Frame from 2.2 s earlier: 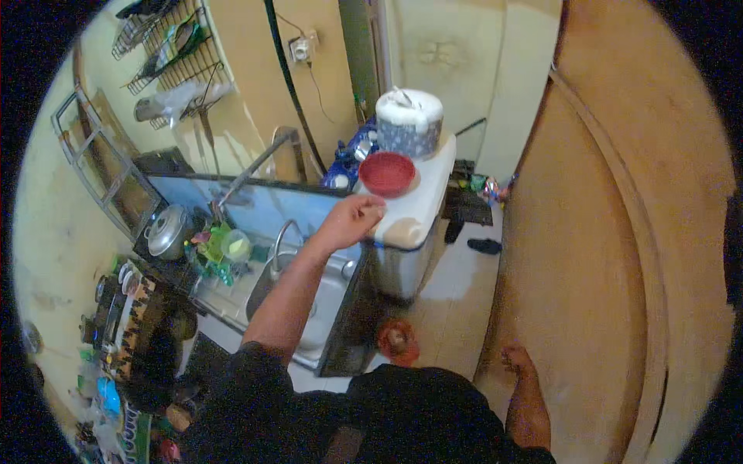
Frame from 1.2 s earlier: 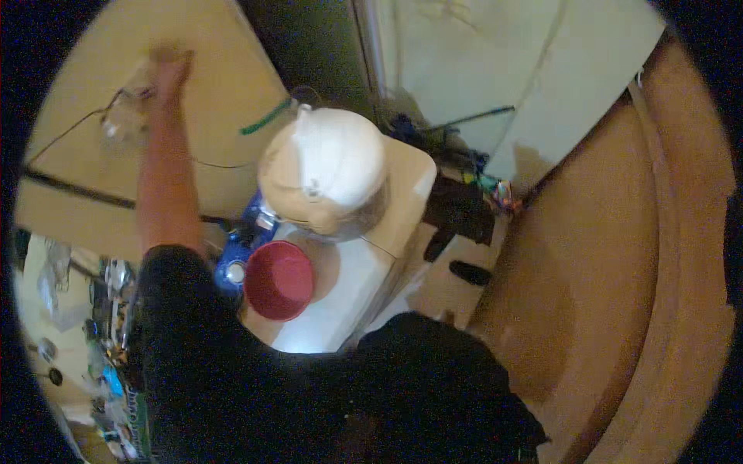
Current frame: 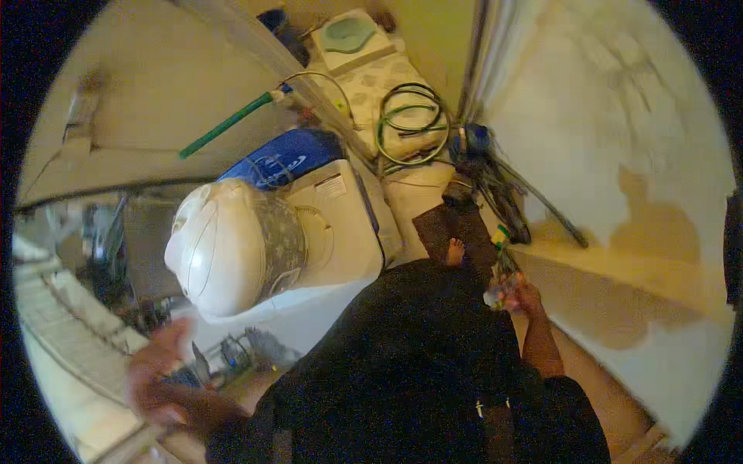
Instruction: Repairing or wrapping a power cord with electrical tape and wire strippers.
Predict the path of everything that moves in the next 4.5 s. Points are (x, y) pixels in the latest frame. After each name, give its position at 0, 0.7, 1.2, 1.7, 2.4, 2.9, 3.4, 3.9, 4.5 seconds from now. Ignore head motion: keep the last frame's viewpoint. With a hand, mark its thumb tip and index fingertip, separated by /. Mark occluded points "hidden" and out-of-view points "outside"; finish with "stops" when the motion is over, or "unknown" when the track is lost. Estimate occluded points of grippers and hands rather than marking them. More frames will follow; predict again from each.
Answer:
white power cord with plug and black tape splice: (331, 79) (348, 71) (259, 60) (115, 105) (113, 172) (99, 183) (108, 167) (110, 167) (111, 178)
left hand: (177, 339)/(157, 253) outside/(241, 434) (193, 431)/(180, 397) (134, 112)/(120, 97) (126, 162)/(125, 149) (130, 174)/(120, 154) (102, 161)/(102, 148) (113, 151)/(112, 141) (97, 162)/(96, 155)
right hand: (514, 286)/(511, 287) (361, 121)/(368, 102) (293, 51)/(302, 46) (173, 137)/(175, 129) (137, 128)/(143, 138) (102, 153)/(102, 139) (111, 145)/(113, 137) (120, 147)/(126, 140) (118, 126)/(121, 114)

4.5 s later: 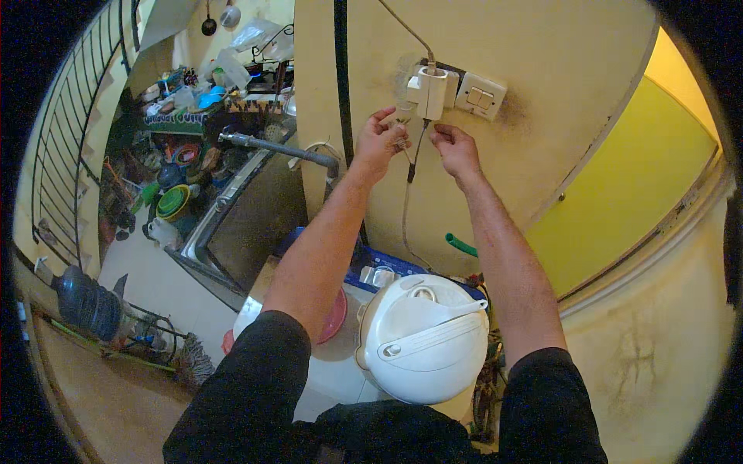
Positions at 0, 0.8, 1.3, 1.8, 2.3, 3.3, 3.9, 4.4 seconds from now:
white power cord with plug and black tape splice: (410, 165) (405, 156) (390, 222) (435, 167) (448, 146) (455, 136) (453, 131) (443, 121)
thin gray power cord with dark plug: (406, 200) (405, 199) (374, 256) (397, 236) stops
left hand: (399, 124)/(391, 112) (431, 108)/(413, 105) (381, 178)/(385, 164) (423, 142)/(413, 126) (426, 126)/(410, 116) (421, 104)/(405, 76) (419, 102)/(404, 71) (387, 88)/(378, 60)
right hand: (431, 136)/(434, 130) (414, 161)/(418, 156) (397, 242)/(396, 240) (425, 204)/(423, 213) (424, 134)/(414, 132) (429, 121)/(422, 116) (423, 114)/(417, 111) (411, 105)/(401, 108)

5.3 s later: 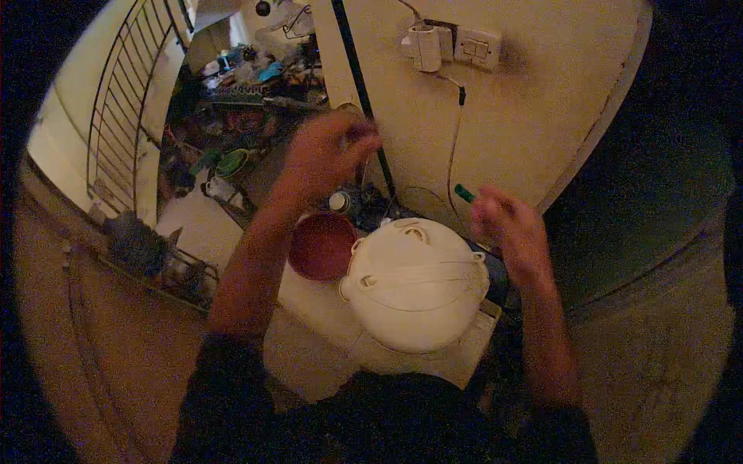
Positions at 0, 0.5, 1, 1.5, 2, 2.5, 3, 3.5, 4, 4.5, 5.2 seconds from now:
white power cord with plug and black tape splice: (459, 89) (482, 90) (452, 110) (437, 136) (418, 140) (419, 146) (416, 153) (418, 166) (421, 168) (415, 169) (398, 179)
left hand: (375, 146)/(367, 126) (447, 59)/(432, 39) (440, 61)/(422, 41) (423, 124)/(424, 127) (404, 123)/(400, 113) (407, 132)/(399, 112) (406, 142)/(398, 127) (407, 150)/(400, 138) (410, 152)/(404, 139) (421, 175)/(427, 173) (408, 178)/(418, 183)
right hand: (487, 203)/(481, 194) (436, 82)/(437, 73) (431, 102)/(427, 102) (411, 132)/(405, 133) (431, 170)/(428, 167) (438, 168)/(434, 172) (437, 172)/(435, 174) (436, 183)/(435, 180) (436, 177)/(433, 185) (442, 172)/(435, 172) (432, 206)/(441, 192)

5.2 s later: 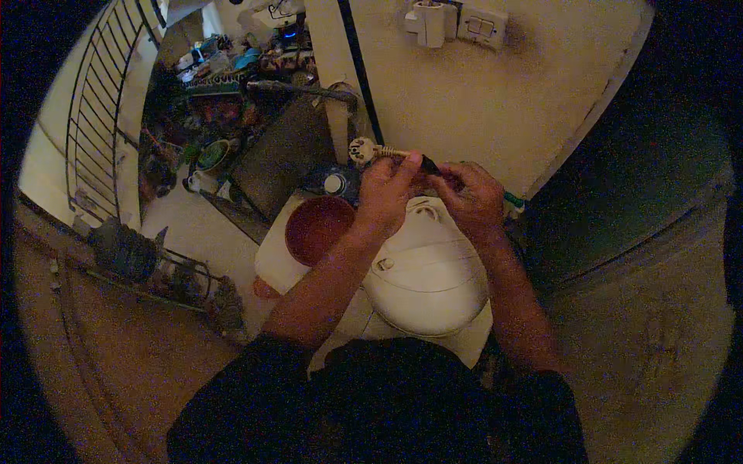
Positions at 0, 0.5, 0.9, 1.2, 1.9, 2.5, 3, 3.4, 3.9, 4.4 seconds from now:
white power cord with plug and black tape splice: (409, 155) (404, 161) (408, 171) (402, 170) (403, 184) (411, 195) (408, 200) (408, 201) (387, 162) (430, 151)
left hand: (413, 155)/(421, 160) (420, 169)/(417, 163) (427, 189)/(422, 170) (413, 180)/(416, 171) (417, 196)/(421, 169) (423, 210)/(423, 176) (416, 210)/(415, 185) (413, 210)/(413, 202) (395, 170)/(401, 173) (441, 169)/(443, 159)
right hand: (436, 182)/(445, 167) (436, 182)/(442, 180) (442, 190)/(450, 187) (451, 179)/(454, 182) (428, 200)/(434, 191) (432, 209)/(431, 196) (427, 212)/(427, 198) (425, 210)/(428, 203) (426, 187)/(430, 182) (457, 181)/(464, 179)

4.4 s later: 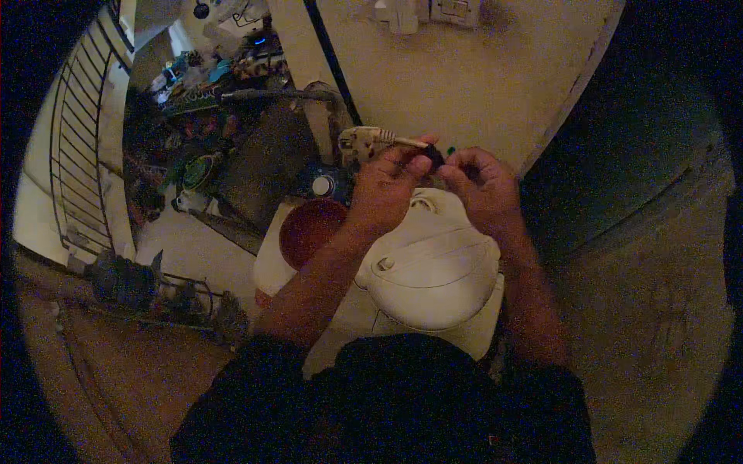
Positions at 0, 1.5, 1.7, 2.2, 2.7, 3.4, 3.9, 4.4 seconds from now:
white power cord with plug and black tape splice: (413, 143) (455, 161) (485, 168) (557, 198) (570, 212) (566, 217) (553, 212) (550, 221)
left hand: (427, 160)/(428, 149) (470, 177)/(472, 174) (496, 188)/(493, 186) (563, 225)/(558, 214) (569, 253)/(574, 223) (571, 241)/(570, 224) (555, 224)/(559, 219) (554, 237)/(555, 226)
right hand: (445, 170)/(452, 166) (487, 185)/(483, 170) (511, 196)/(511, 185) (564, 228)/(566, 221) (575, 235)/(575, 229) (571, 241)/(572, 232) (559, 249)/(558, 238) (549, 255)/(553, 254)

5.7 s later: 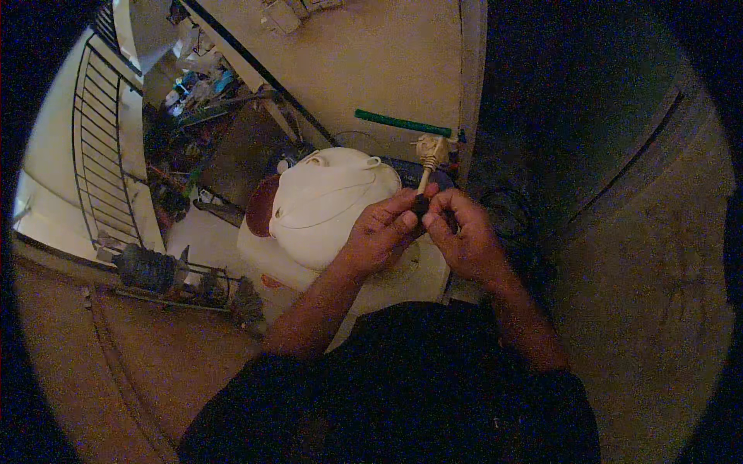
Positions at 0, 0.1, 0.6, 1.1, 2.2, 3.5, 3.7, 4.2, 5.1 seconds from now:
white power cord with plug and black tape splice: (423, 186) (423, 184) (429, 187) (445, 189) (432, 195) (423, 164) (422, 160) (413, 163) (408, 142)
left hand: (410, 215)/(428, 192) (411, 215)/(430, 189) (429, 218)/(438, 194) (430, 219)/(437, 201) (441, 223)/(439, 209) (438, 199)/(436, 186) (433, 188)/(439, 172) (431, 188)/(428, 172) (434, 162)/(431, 146)
right hand: (427, 219)/(433, 215) (428, 218)/(435, 211) (435, 218)/(442, 210) (438, 219)/(447, 212) (449, 224)/(456, 217) (452, 216)/(455, 202) (452, 200)/(460, 162) (446, 190)/(450, 186) (444, 170)/(449, 162)

